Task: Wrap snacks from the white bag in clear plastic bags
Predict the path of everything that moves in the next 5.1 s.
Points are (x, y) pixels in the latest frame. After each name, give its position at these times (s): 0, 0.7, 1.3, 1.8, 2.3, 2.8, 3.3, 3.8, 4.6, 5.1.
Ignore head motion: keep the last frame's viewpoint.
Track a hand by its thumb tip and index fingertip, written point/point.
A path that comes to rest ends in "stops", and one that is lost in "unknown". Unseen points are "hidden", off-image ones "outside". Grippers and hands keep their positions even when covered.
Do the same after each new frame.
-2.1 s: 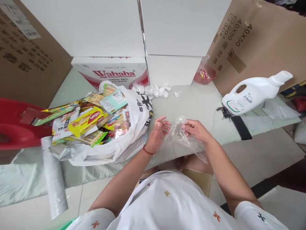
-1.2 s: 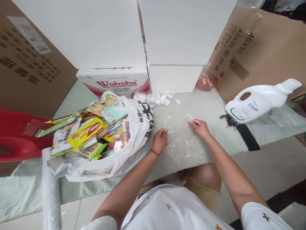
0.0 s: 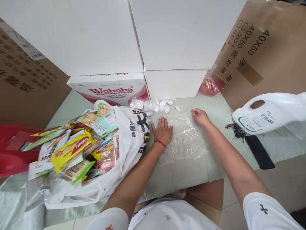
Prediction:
clear plastic wrap sheet: (184, 137) (182, 140) (183, 139) (184, 139) (180, 144) stops
yellow and mint green snack packets: (73, 150) (73, 150) (73, 150) (73, 150) (73, 150) (73, 150) (62, 155) (84, 130) (82, 133) (176, 136)
left hand: (172, 125)/(167, 118) (172, 126)/(168, 118) (172, 126)/(169, 119) (171, 125)/(167, 118) (170, 122)/(168, 118) (169, 142)/(165, 132) unknown
right hand: (191, 116)/(191, 113) (188, 124)/(186, 120) (191, 120)/(192, 118) (198, 130)/(200, 128) (159, 186)/(154, 170) (161, 190)/(155, 178) (84, 149)/(67, 148) (85, 141)/(96, 130) (92, 139)/(86, 120) (173, 136)/(182, 132)

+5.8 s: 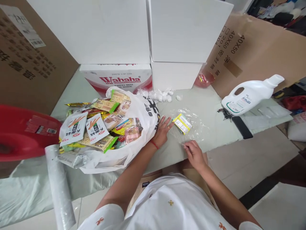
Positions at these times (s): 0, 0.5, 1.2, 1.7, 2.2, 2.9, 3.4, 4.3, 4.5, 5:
clear plastic wrap sheet: (188, 130) (195, 128) (194, 129) (193, 134) (192, 134) (194, 133) (200, 140) (190, 131) stops
yellow and mint green snack packets: (182, 123) (182, 123) (190, 126) (186, 127) (186, 127) (191, 129) stops
left hand: (165, 132)/(175, 124) (178, 123)/(180, 124) (182, 121)/(181, 121) (180, 123)/(178, 122) (176, 120)/(177, 121) (188, 131)/(192, 125) (194, 138)/(195, 128) (192, 135)/(192, 129) (185, 129)/(187, 126) (189, 141)/(193, 128)
right hand: (186, 146)/(183, 147) (209, 137)/(208, 138) (191, 116)/(192, 111) (189, 132)/(188, 133) (189, 136)/(189, 139) (193, 138)/(188, 135) (213, 138)/(212, 134) (199, 132)/(199, 125) (199, 131)/(198, 125) (196, 134)/(189, 127)

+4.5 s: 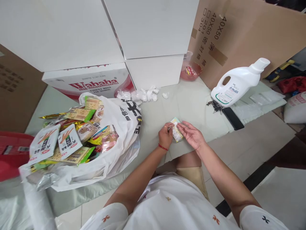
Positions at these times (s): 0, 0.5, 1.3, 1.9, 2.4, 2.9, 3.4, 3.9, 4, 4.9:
clear plastic wrap sheet: (176, 130) (176, 129) (169, 130) (166, 137) (198, 86) (192, 70) stops
yellow and mint green snack packets: (176, 129) (175, 129) (169, 130) (166, 137) (198, 86) (192, 70) stops
clear plastic wrap sheet: (137, 95) (137, 95) (137, 95) (137, 95) (137, 95) (137, 95) (137, 95) (135, 96) (136, 95) (171, 128)
left hand: (171, 129)/(174, 125) (177, 140)/(179, 126) (165, 123)/(169, 124) (158, 124)/(168, 124) (151, 151)/(154, 150) (134, 165)/(137, 162) (133, 168)/(138, 164) (136, 167)/(140, 164) (134, 168)/(139, 165) (160, 133)/(159, 135)
right hand: (184, 129)/(184, 123) (183, 133)/(175, 126) (172, 129)/(173, 130) (169, 136)/(168, 142) (201, 79)/(202, 88) (164, 93)/(163, 95) (146, 88)/(145, 90) (140, 99)/(136, 94) (140, 94)/(138, 94) (174, 130)/(174, 125)

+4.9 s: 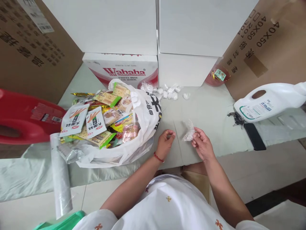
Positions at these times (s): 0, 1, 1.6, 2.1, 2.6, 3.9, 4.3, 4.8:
clear plastic wrap sheet: (188, 131) (186, 133) (183, 132) (183, 136) (179, 136) (182, 133) (184, 131) (188, 131)
left hand: (177, 134)/(176, 135) (185, 139)/(182, 139) (176, 138)/(174, 140) (172, 137)/(173, 138) (171, 127)/(170, 136) (166, 129)/(169, 134) (165, 126)/(168, 130) (186, 140)/(181, 142)
right hand: (194, 134)/(193, 129) (187, 139)/(186, 141) (198, 138)/(194, 134) (191, 131)/(189, 133) (196, 137)/(196, 137) (207, 132)/(196, 134) (188, 140)/(189, 143) (193, 139)/(193, 141)

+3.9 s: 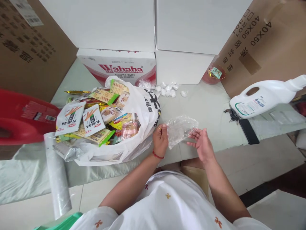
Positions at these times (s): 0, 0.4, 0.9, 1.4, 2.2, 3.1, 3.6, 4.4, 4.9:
clear plastic wrap sheet: (181, 130) (183, 128) (189, 127) (194, 131) (213, 137) (223, 142) (207, 125) (192, 118) (189, 112)
left hand: (165, 125)/(169, 130) (164, 123)/(167, 127) (185, 136)/(180, 139) (177, 135)/(174, 138) (192, 137)/(187, 133) (198, 135)/(197, 136) (186, 124)/(182, 127) (176, 116)/(174, 119) (167, 112)/(166, 116)
right hand: (205, 128)/(194, 130) (187, 135)/(188, 139) (192, 135)/(191, 137) (213, 133)/(214, 134) (230, 139)/(231, 140) (250, 146)/(242, 143) (217, 129)/(211, 133) (207, 113)/(206, 117) (204, 111)/(202, 112)

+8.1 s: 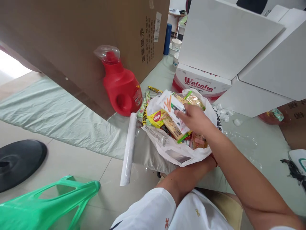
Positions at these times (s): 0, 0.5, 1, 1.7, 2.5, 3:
clear plastic wrap sheet: (244, 144) (244, 144) (244, 144) (244, 144) (289, 162) (290, 161)
white biscuit stick packets: (172, 107) (168, 128) (260, 129) (232, 146) (234, 158) (235, 160)
right hand: (174, 113)/(179, 116) (175, 137)/(177, 125) (257, 139)/(253, 131) (223, 164)/(223, 162) (270, 175)/(263, 175) (248, 172)/(249, 163)

